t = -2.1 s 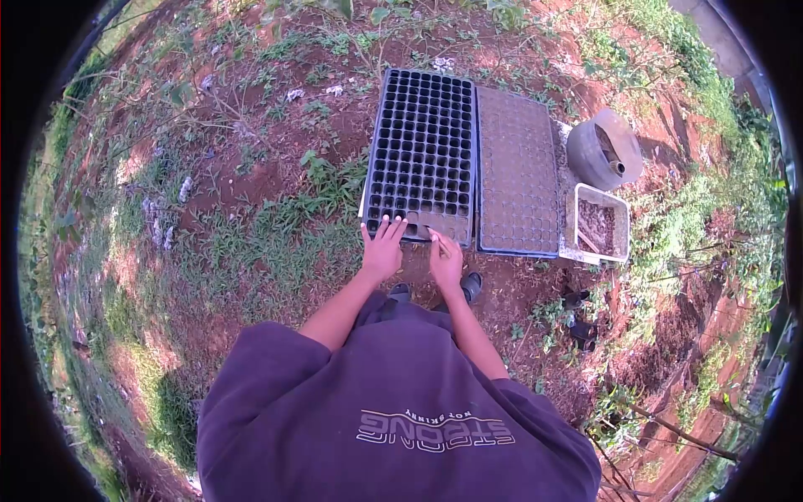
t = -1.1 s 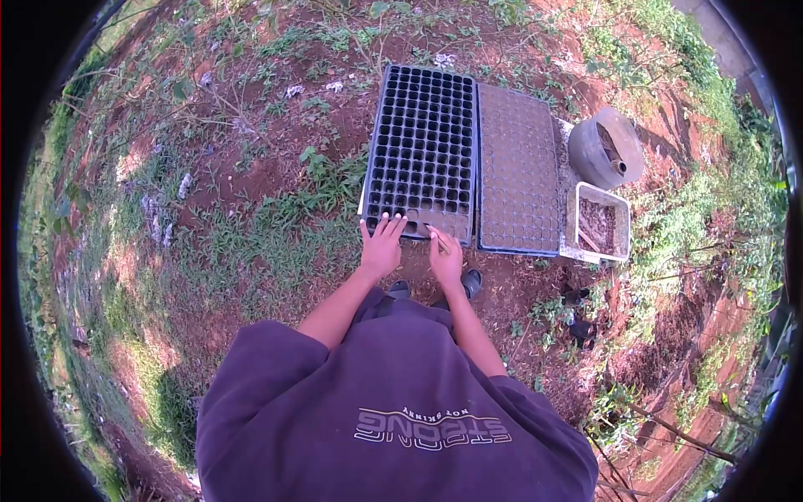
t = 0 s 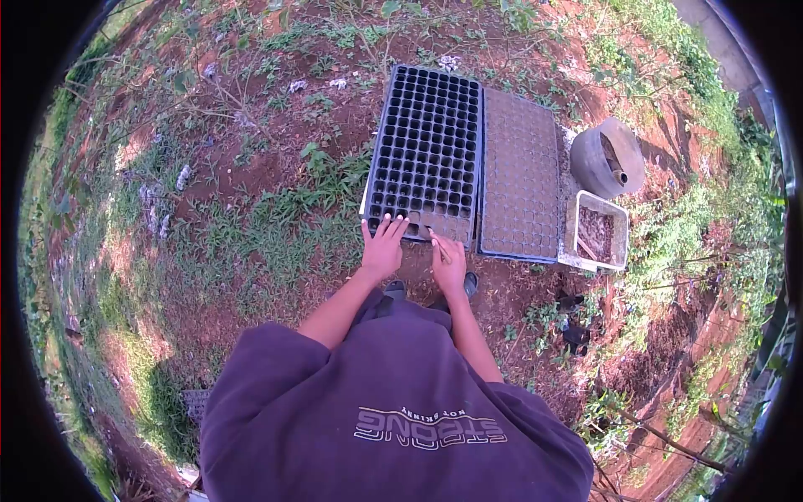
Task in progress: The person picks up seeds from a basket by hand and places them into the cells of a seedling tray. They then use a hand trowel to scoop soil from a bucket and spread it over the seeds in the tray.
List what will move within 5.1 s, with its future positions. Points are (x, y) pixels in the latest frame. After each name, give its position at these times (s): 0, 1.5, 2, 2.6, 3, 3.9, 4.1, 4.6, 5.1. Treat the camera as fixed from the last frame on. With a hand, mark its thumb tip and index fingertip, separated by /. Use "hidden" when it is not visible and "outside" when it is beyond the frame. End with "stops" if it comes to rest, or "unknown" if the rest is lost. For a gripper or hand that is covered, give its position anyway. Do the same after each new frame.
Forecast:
thin wooden stick: (439, 243) (480, 249) (528, 242) (542, 222) (543, 224) (542, 223) (540, 223) (554, 223) (554, 223)
left hand: (395, 247)/(405, 219) (453, 241)/(455, 234) (503, 240)/(502, 234) (523, 221)/(520, 217) (524, 223)/(523, 210) (525, 220)/(523, 208) (524, 219)/(523, 208) (527, 213)/(526, 203) (526, 211)/(526, 205)
right hand: (435, 242)/(433, 235) (480, 250)/(484, 252) (528, 241)/(529, 244) (545, 228)/(546, 223) (546, 222)/(548, 214) (544, 217)/(544, 211) (540, 216)/(540, 213) (569, 209)/(572, 206) (573, 222)/(575, 219)

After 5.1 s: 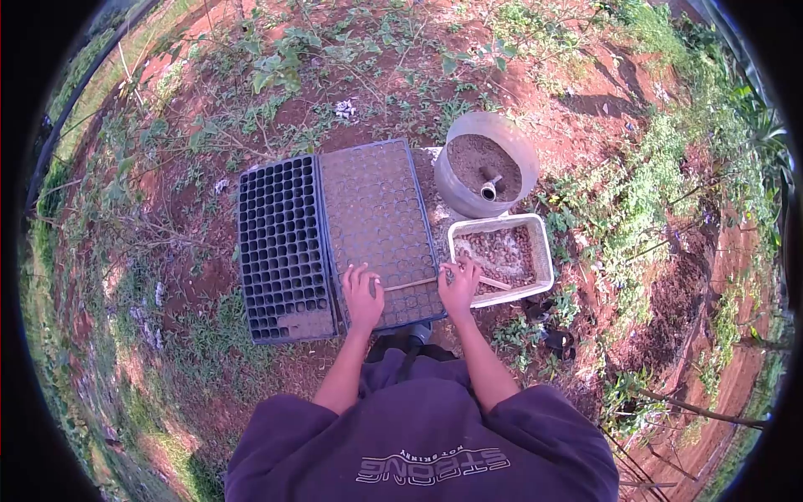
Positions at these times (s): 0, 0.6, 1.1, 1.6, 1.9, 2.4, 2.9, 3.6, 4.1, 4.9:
left hand: (376, 283)/(375, 277) (421, 272)/(422, 265) (470, 275)/(468, 255) stops
right hand: (445, 270)/(446, 266) (481, 276)/(480, 271) (504, 272)/(503, 261) (503, 266)/(500, 249) (507, 271)/(505, 253) (503, 264)/(500, 245) (500, 253)/(499, 240) (505, 252)/(500, 235) (503, 251)/(500, 238) (494, 244)/(494, 237)

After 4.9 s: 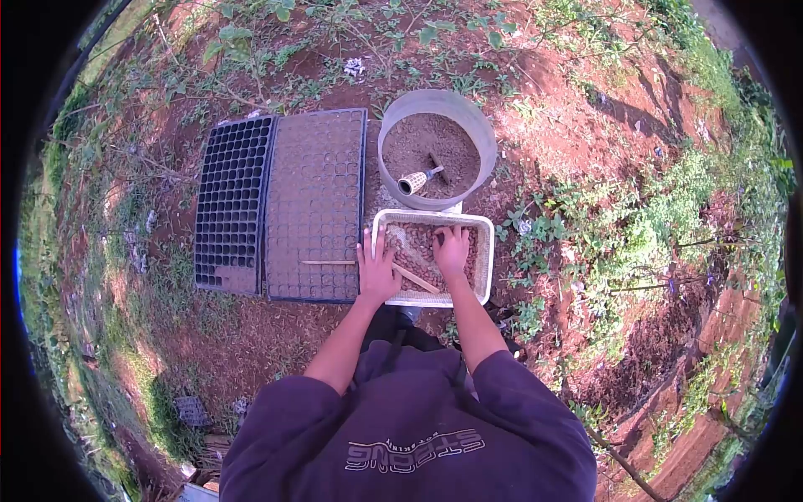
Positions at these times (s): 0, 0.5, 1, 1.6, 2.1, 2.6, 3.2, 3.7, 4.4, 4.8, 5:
small seed: (437, 233) (426, 240) (348, 254) (229, 297) (232, 282) (224, 265) (230, 277) (230, 282) (232, 279) hidden hidden
right hand: (436, 240)/(437, 232) (423, 251)/(428, 239) (352, 260)/(350, 251) (230, 301)/(230, 295) (233, 286)/(233, 280) (226, 267)/(226, 262) (232, 281)/(231, 275) (232, 286)/(231, 281) (234, 282)/(233, 276) (234, 290)/(230, 278) (234, 290)/(230, 277)

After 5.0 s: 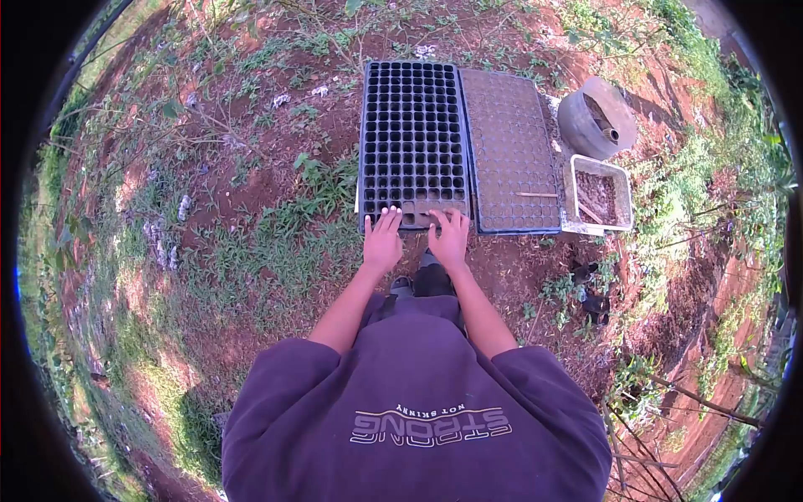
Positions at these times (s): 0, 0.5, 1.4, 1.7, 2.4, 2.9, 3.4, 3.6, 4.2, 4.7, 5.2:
thin wooden stick: (537, 195) (537, 195) (537, 195) (537, 195) (537, 195) (525, 193) (521, 189) (490, 197) (417, 236) (426, 229) (427, 221)
right hand: (435, 226)/(434, 210) (432, 230)/(429, 217) (455, 232)/(461, 219) (500, 230)/(503, 222) (539, 203)/(538, 193) (530, 196)/(530, 192) (526, 193)/(526, 188) (496, 202)/(496, 196) (424, 242)/(422, 236) (433, 234)/(427, 229) (433, 224)/(428, 221)

